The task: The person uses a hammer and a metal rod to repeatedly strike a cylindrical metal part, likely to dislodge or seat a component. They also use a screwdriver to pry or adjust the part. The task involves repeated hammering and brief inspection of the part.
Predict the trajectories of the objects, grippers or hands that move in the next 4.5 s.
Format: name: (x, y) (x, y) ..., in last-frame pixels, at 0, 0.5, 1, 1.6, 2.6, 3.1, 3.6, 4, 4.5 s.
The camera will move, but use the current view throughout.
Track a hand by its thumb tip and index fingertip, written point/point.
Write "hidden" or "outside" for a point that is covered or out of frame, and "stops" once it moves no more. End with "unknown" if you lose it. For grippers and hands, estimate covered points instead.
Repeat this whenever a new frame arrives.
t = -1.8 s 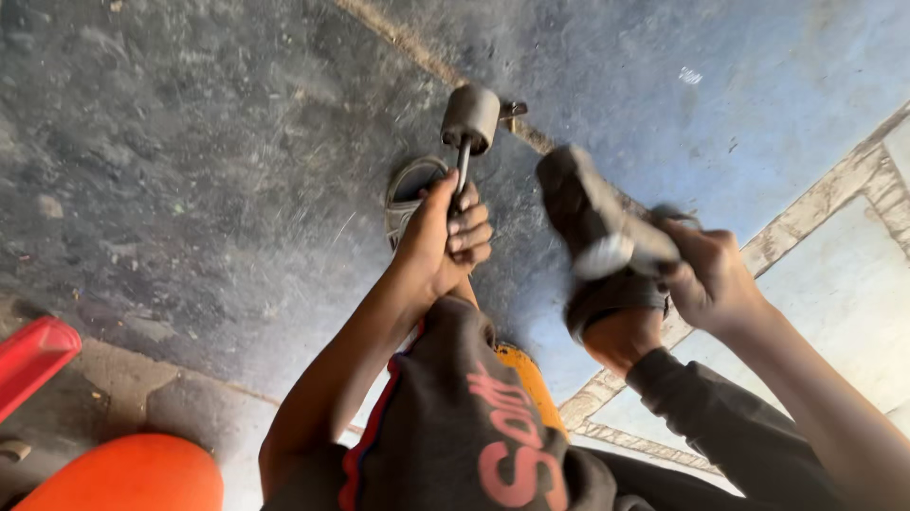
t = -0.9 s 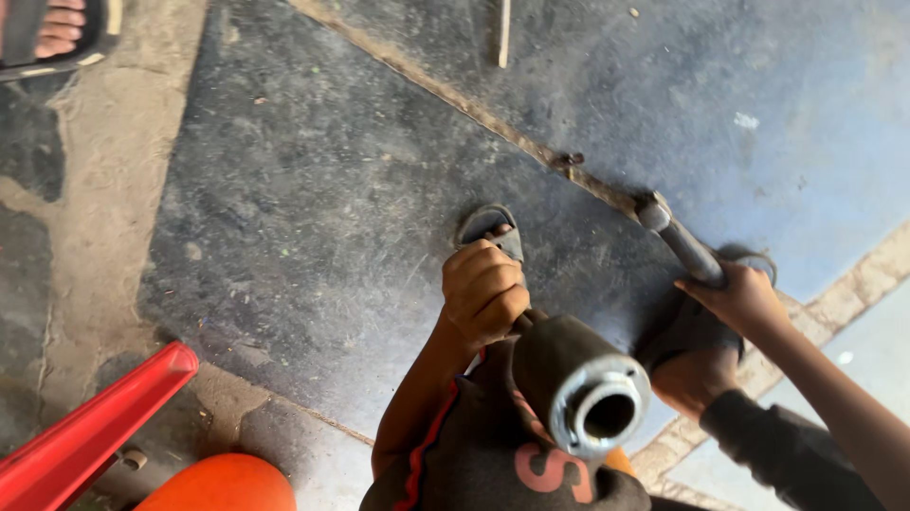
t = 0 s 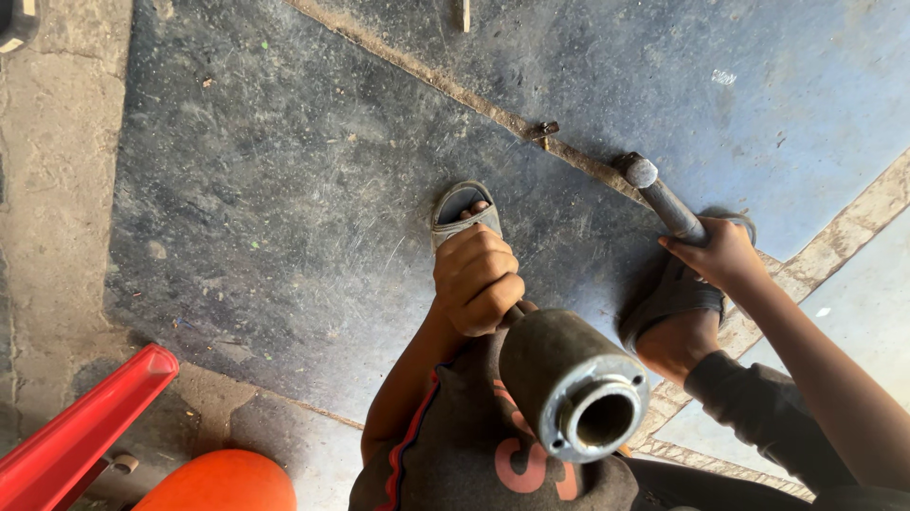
cylindrical metal part with rod: (569, 380) (557, 309) (505, 210) (479, 204) (546, 97) (542, 89) (531, 104) (522, 140) (512, 132)
hammer: (668, 207) (669, 203) (675, 202) (680, 200) (684, 202) (675, 202) (629, 240) (569, 157) (595, 143)
left hand: (547, 305)/(517, 278) (551, 258)/(516, 211) (531, 230)/(488, 178) (513, 213)/(457, 174) (554, 114)/(566, 116) (554, 126)/(575, 124) (516, 142)/(551, 145) (499, 158)/(532, 180) (502, 183)/(524, 207)
right hand: (663, 245)/(688, 249) (666, 243)/(689, 242) (670, 243)/(692, 241) (674, 242)/(696, 241) (676, 244)/(701, 245) (671, 240)/(703, 235) (646, 272)/(665, 262) (586, 186)/(608, 191) (618, 182)/(640, 183)

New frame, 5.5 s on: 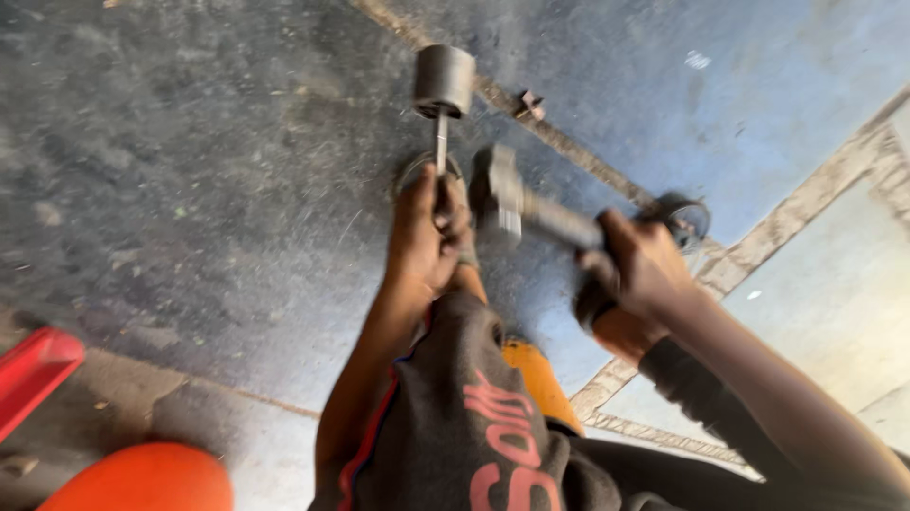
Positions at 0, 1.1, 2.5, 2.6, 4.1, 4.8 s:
cylindrical metal part with rod: (444, 87) (487, 113) (446, 113) (418, 99) (423, 161) (452, 136)
hammer: (547, 217) (531, 199) (551, 178) (587, 191) (555, 183) (526, 216)
left hand: (432, 163)/(456, 189) (453, 184)/(465, 213) (421, 195)/(438, 224) (417, 194)/(437, 220) (419, 221)/(430, 251) (422, 221)/(431, 248)
right hand: (577, 260)/(602, 235) (562, 245)/(582, 203) (586, 220)/(599, 190) (607, 230)/(618, 204) (587, 228)/(607, 214) (555, 250)/(576, 215)

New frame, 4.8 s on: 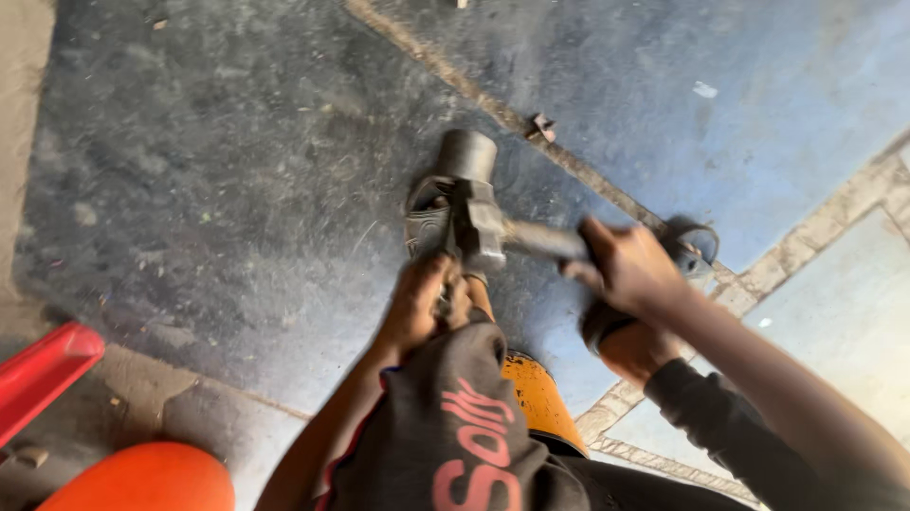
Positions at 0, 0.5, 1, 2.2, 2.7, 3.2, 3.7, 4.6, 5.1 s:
cylindrical metal part with rod: (465, 160) (445, 193) (495, 293) (541, 311) (560, 212) (514, 141) (531, 144) (518, 210) (553, 235)
hammer: (532, 238) (678, 157) (690, 163) (694, 168) (695, 166) (695, 168) (696, 166) (756, 174) (756, 174)
left hand: (432, 238)/(439, 265) (457, 261)/(451, 270) (543, 244)/(516, 247) (558, 279)/(531, 274) (554, 235)/(533, 245) (500, 200)/(503, 162) (513, 145)/(514, 139) (477, 157)/(477, 170) (502, 262)/(482, 257)
right hand: (559, 273)/(581, 241) (682, 179)/(694, 214) (691, 181)/(685, 211) (702, 185)/(691, 221) (701, 185)/(689, 219) (697, 185)/(685, 222) (676, 203)/(721, 179) (498, 239)/(509, 197) (586, 202)/(572, 186)

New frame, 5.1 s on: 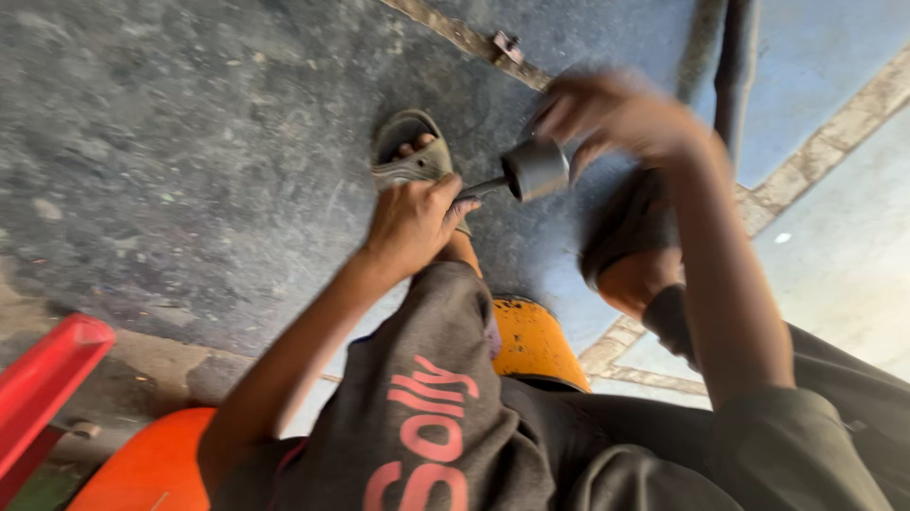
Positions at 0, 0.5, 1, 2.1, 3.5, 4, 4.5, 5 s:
cylindrical metal part with rod: (529, 172) (472, 65) (464, 30) (448, 50) (450, 113) (466, 118) (465, 106) (490, 183)
hammer: (735, 68) (732, 53) (579, 120) (564, 229) (568, 123) (593, 93) (585, 99) (576, 98)
left hand: (476, 207)/(455, 204) (465, 137)/(480, 126) (461, 101)/(475, 116) (447, 105)/(460, 131) (445, 176)/(454, 176) (450, 125)/(449, 136) (451, 107)/(445, 115) (430, 113)/(459, 177)
right hand: (559, 130)/(546, 112) (708, 36)/(705, 64) (590, 136)/(589, 145) (580, 242)/(593, 188) (581, 145)/(605, 134) (591, 120)/(632, 108) (553, 141)/(589, 83) (537, 255)/(488, 231)

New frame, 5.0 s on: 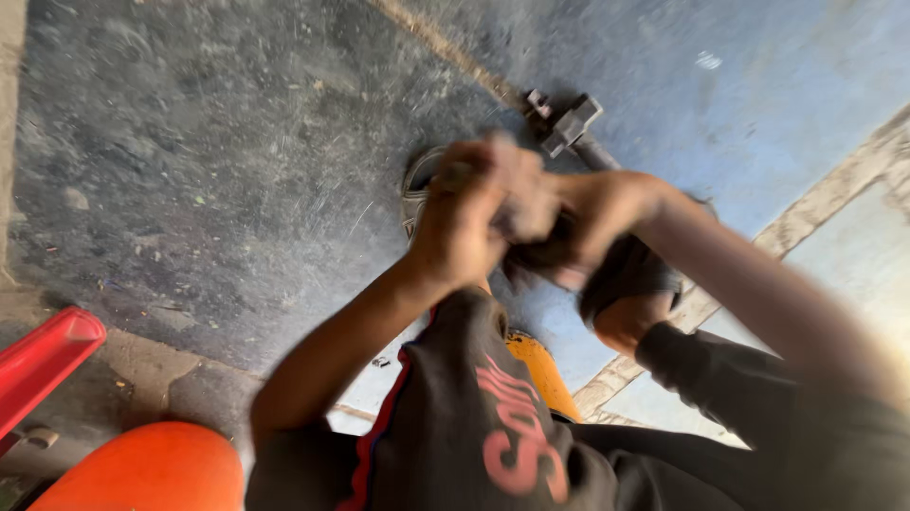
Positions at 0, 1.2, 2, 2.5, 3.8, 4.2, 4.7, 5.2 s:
cylindrical metal part with rod: (523, 220) outside outside outside (751, 478) (759, 491) (764, 489) (770, 505)
right hand: (557, 290)/(510, 264) outside outside outside (743, 508)/(853, 444) outside/(839, 454) (742, 510)/(836, 450) outside/(843, 461)

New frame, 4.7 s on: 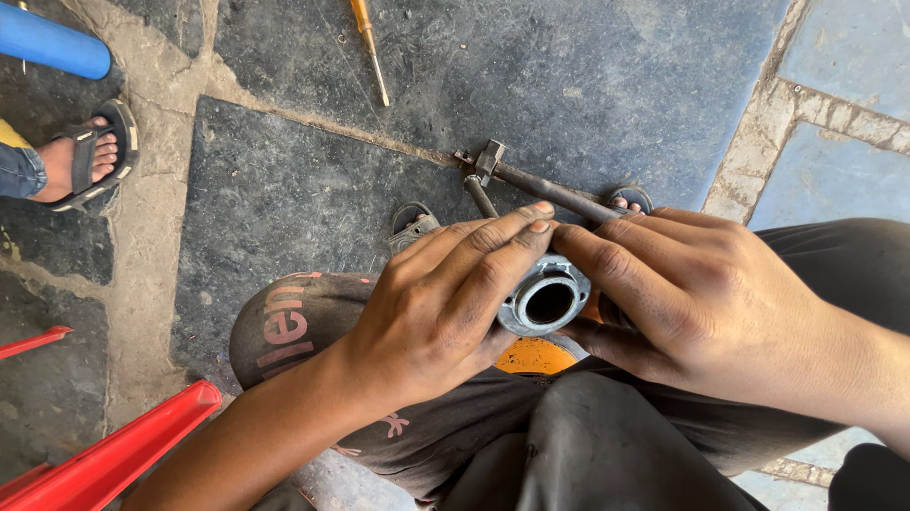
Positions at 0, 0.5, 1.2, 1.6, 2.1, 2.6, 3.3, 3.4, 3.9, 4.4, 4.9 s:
cylindrical metal part with rod: (540, 291) (543, 299) (453, 246) (415, 268) (423, 249) (443, 268) (361, 231) (369, 230) (258, 310) (302, 265) (347, 233)
hammer: (540, 187) (540, 187) (511, 153) (631, 228) (760, 331) (731, 339) (599, 188) (566, 199) (530, 158) (504, 156) (433, 153)
orange-handled screwdriver: (367, 34) (367, 34) (367, 34) (367, 34) (367, 34) (367, 34) (367, 34) (367, 34) (367, 34) (364, 33) outside
left hand: (529, 312)/(540, 222) (538, 287)/(539, 250) (470, 258)/(423, 206) (451, 287)/(393, 224) (454, 270)/(413, 202) (468, 282)/(440, 220) (421, 228)/(339, 174) (429, 226)/(343, 173) (327, 277)/(191, 236) (334, 244)/(282, 215) (380, 248)/(318, 172)
right hand: (568, 334)/(559, 241) (570, 335)/(559, 244) (500, 176)/(520, 169) (875, 133)/(791, 127) outside/(832, 339) outside/(841, 374) (643, 266)/(626, 221) (602, 257)/(601, 206) (499, 154)/(536, 144) (342, 56)/outside outside

